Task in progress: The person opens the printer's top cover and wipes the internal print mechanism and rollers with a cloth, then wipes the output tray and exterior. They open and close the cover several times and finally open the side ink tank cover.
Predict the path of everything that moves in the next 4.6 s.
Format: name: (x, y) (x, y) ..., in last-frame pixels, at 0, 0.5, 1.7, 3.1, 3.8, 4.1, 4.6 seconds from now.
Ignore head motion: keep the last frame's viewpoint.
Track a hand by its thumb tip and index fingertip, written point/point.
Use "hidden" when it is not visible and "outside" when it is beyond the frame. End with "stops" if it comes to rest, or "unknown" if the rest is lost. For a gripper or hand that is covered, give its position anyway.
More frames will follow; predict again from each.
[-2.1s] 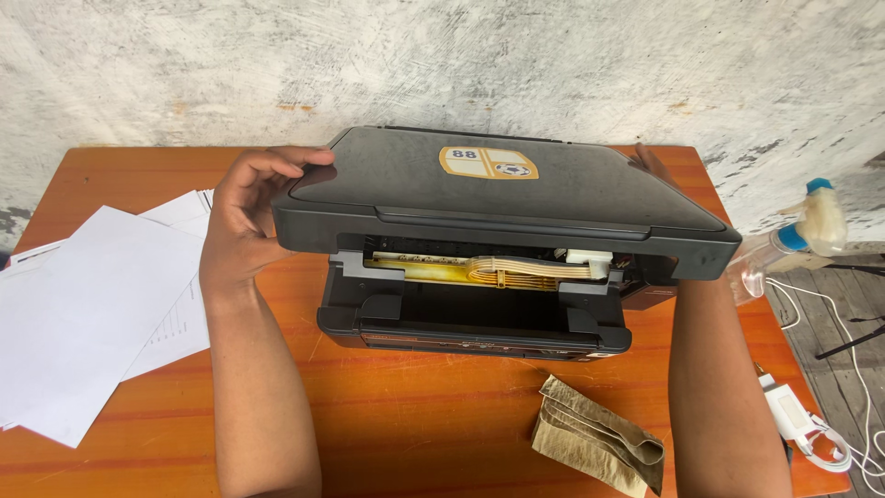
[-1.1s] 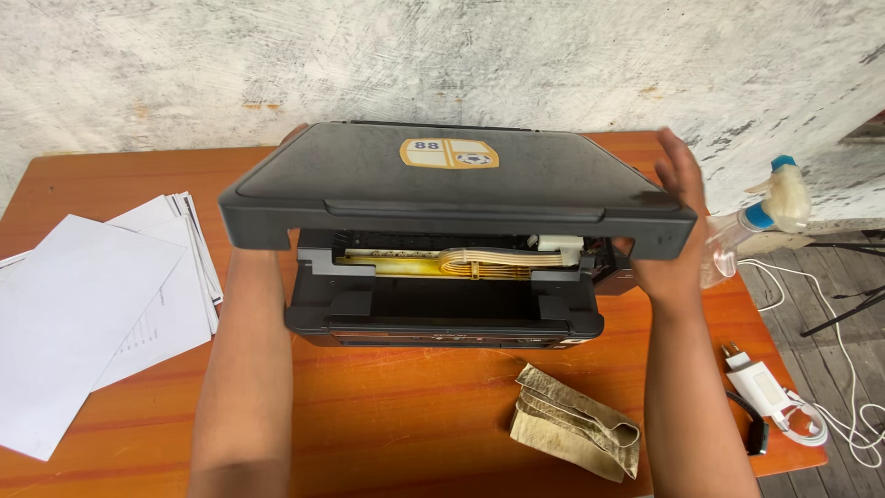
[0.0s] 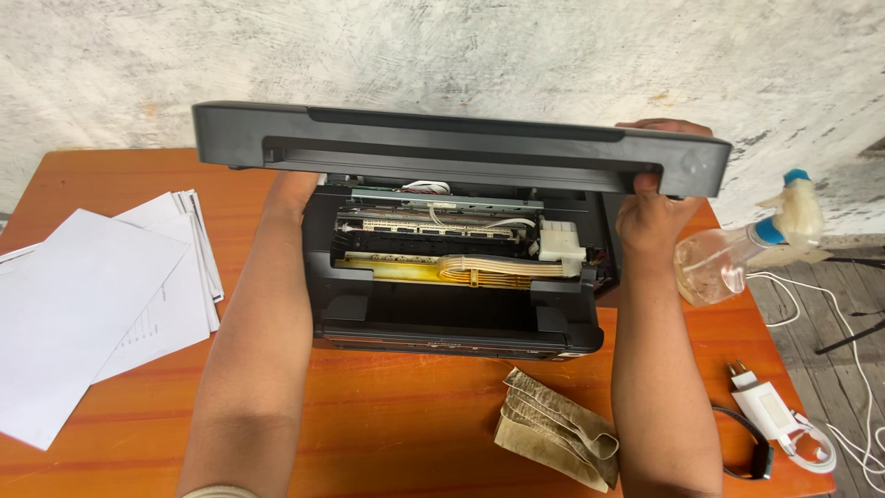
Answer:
black printer top cover with sticker: (462, 142) (467, 162) (455, 187) (454, 233) (448, 243) stops
black printer body: (456, 271) (451, 274) (449, 292) (443, 351) stops
left hand: (325, 135)/(322, 133) (342, 148)/(342, 135) (324, 168)/(308, 141) (260, 286)/(279, 235) (273, 315)/(285, 253) (278, 321)/(288, 259) (282, 320)/(287, 258)
right hand: (642, 180)/(658, 134) (636, 194)/(653, 146) (612, 257)/(648, 194) (644, 322)/(626, 254) (590, 355)/(605, 281) (578, 357)/(602, 289) (581, 357)/(600, 290)

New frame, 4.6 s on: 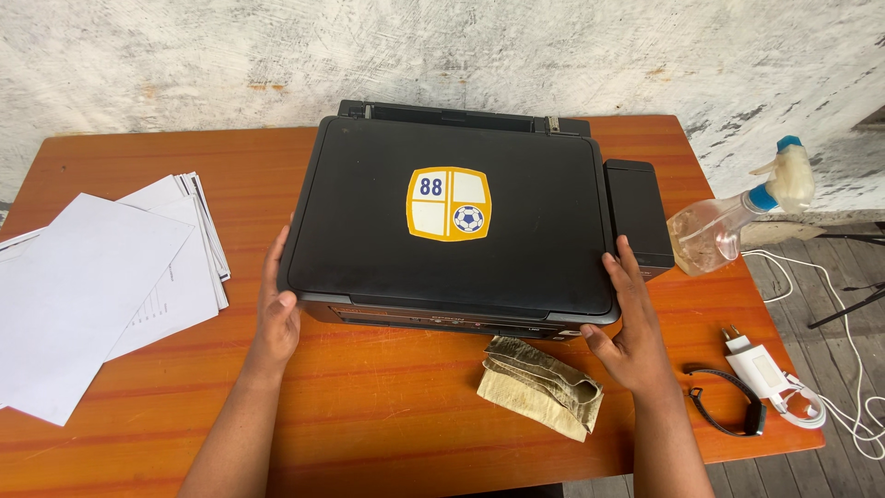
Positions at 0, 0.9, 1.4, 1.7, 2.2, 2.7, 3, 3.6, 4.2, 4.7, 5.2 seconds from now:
black printer top cover with sticker: (451, 216) (457, 214) (465, 159) (461, 172) (462, 174) (455, 206) (450, 216) (450, 213) (459, 163) (468, 139) (466, 154)
left hand: (290, 290)/(291, 230) (295, 295)/(307, 224) (249, 150)/(255, 151) (273, 185)/(264, 157) (253, 207)/(258, 169) (280, 274)/(275, 231) (302, 298)/(292, 253) (309, 298)/(280, 242) (263, 197)/(253, 137) (256, 124)/(258, 106) (268, 163)/(257, 126)
right hand: (584, 326)/(605, 260) (585, 324)/(626, 263) (665, 211)/(683, 174) (663, 232)/(670, 192) (672, 271)/(697, 211) (620, 310)/(643, 263) (597, 330)/(619, 281) (593, 325)/(632, 271) (689, 237)/(700, 180) (685, 215)/(705, 160) (671, 249)/(695, 185)

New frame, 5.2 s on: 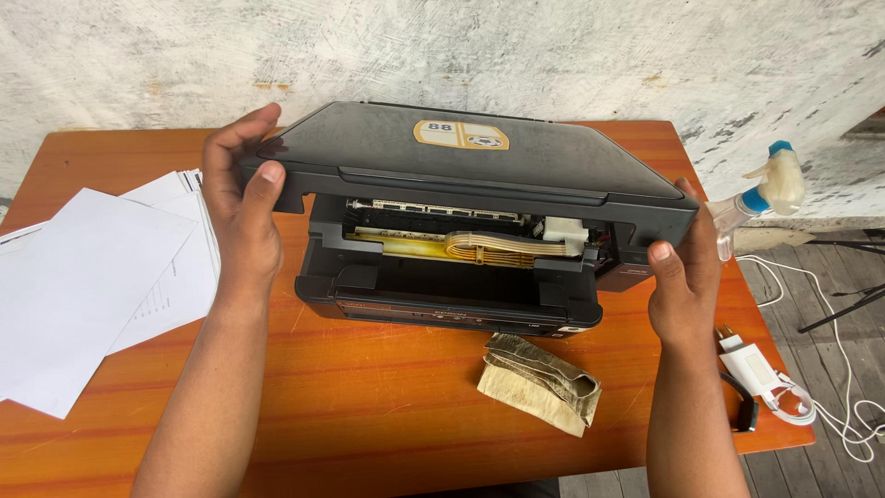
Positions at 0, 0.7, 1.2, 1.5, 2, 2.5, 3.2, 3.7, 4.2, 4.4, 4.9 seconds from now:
black printer body: (456, 263) (453, 272) (456, 283) (449, 280) (454, 274) stops
folded beige cloth: (539, 382) (539, 382) (539, 382) (539, 382) (504, 377) (384, 349) (469, 351) (589, 368) (506, 361) (553, 362) (513, 373)
left hand: (277, 163)/(266, 128) (329, 295)/(315, 251) (363, 328)/(325, 281) (361, 327)/(323, 283) (338, 324)/(331, 299) (333, 327)/(333, 307) (341, 326)/(331, 311) (339, 326)/(328, 310) (336, 325)/(327, 308) (337, 324)/(325, 309) (389, 367)/(395, 361)
right hand: (657, 247)/(679, 188) (552, 336)/(565, 294) (564, 332)/(573, 292) (530, 392)/(573, 337) (528, 407)/(513, 371) (376, 380)/(329, 356) (464, 369)/(420, 343) (577, 400)/(560, 345) (505, 387)/(484, 341) (530, 382)/(527, 331) (539, 413)/(502, 366)

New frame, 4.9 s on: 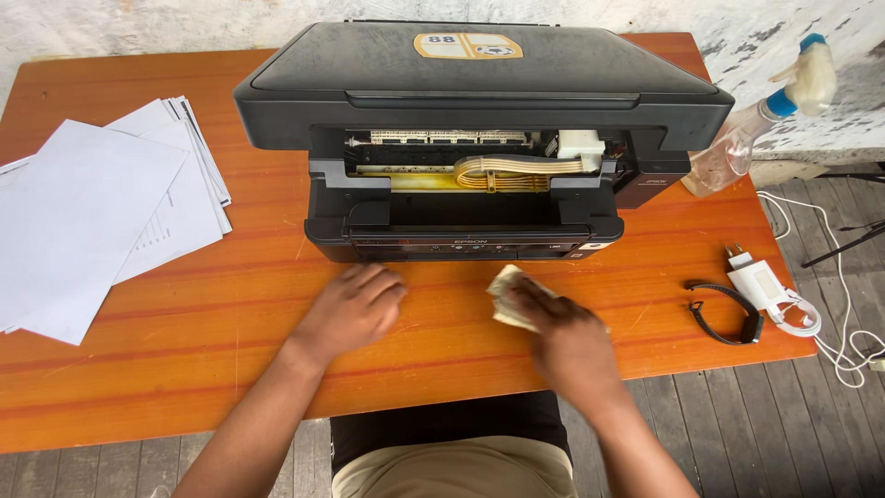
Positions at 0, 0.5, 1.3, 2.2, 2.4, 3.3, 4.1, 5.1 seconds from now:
folded beige cloth: (520, 300) (584, 294) (603, 278) (602, 276) (600, 278) (499, 291) (500, 294) (569, 295)
black printer output tray: hidden (459, 260) (462, 266) (462, 295) (463, 297) (452, 299) (450, 305) (460, 299)
left hand: (397, 296)/(402, 291) (437, 290)/(445, 261) (453, 288)/(460, 264) (459, 363)/(467, 340) (454, 339)/(461, 308) (429, 349)/(419, 327) (431, 359)/(415, 338) (435, 355)/(414, 318)
right hand: (547, 335)/(511, 292) (592, 317)/(579, 282) (615, 299)/(601, 262) (617, 300)/(602, 260) (611, 299)/(602, 257) (490, 311)/(474, 274) (459, 297)/(457, 262) (545, 310)/(513, 289)

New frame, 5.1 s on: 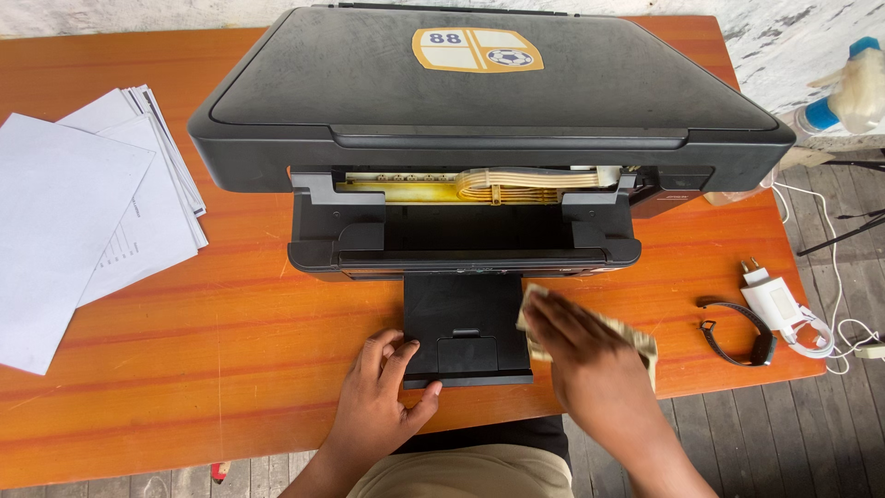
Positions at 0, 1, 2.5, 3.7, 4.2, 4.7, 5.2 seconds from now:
folded beige cloth: (589, 332) (534, 369) (555, 342) (462, 372) (594, 321) (475, 319) (577, 318)
left hand: (437, 389)/(414, 347) (427, 383)/(413, 338) (441, 392)/(416, 333) (373, 379)/(354, 316) (401, 358)/(396, 329) (388, 346)/(389, 322) (433, 367)/(428, 335)
right hand: (561, 347)/(526, 321) (477, 407)/(459, 396) (549, 374)/(507, 344) (421, 417)/(399, 398) (581, 348)/(543, 323) (436, 357)/(415, 323) (531, 330)/(512, 301)

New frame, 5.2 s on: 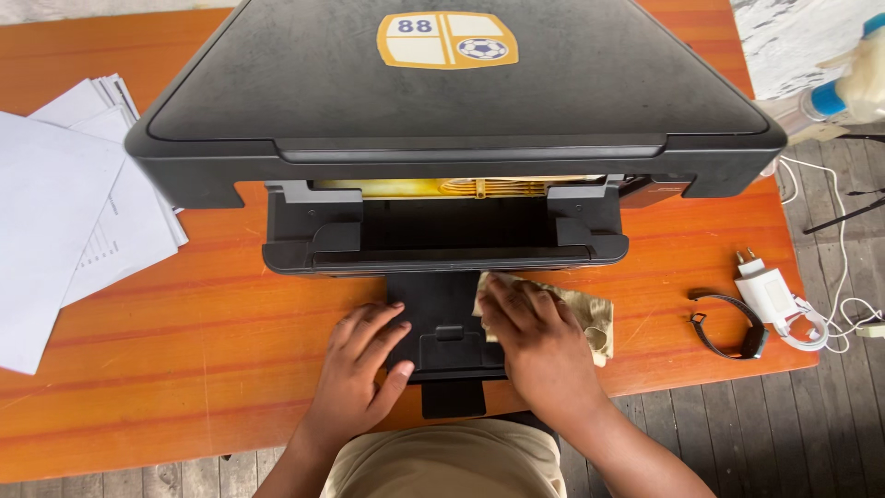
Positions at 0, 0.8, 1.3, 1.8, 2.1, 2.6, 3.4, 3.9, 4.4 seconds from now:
folded beige cloth: (553, 315) (556, 315) (553, 319) (565, 321) (471, 310) (352, 353) (415, 419) (517, 295) (587, 324)
left hand: (407, 365)/(403, 332) (410, 360)/(407, 333) (409, 361)/(406, 334) (404, 360)/(403, 334) (417, 365)/(397, 319) (328, 399)/(296, 394) (402, 437)/(419, 370) (430, 441)/(428, 362) (444, 424)/(436, 405)
right hand: (507, 327)/(488, 298) (524, 308)/(530, 268) (526, 312)/(519, 275) (541, 311)/(539, 273) (474, 338)/(457, 310) (408, 383)/(401, 347) (433, 395)/(422, 357) (567, 319)/(534, 289) (618, 344)/(605, 311)

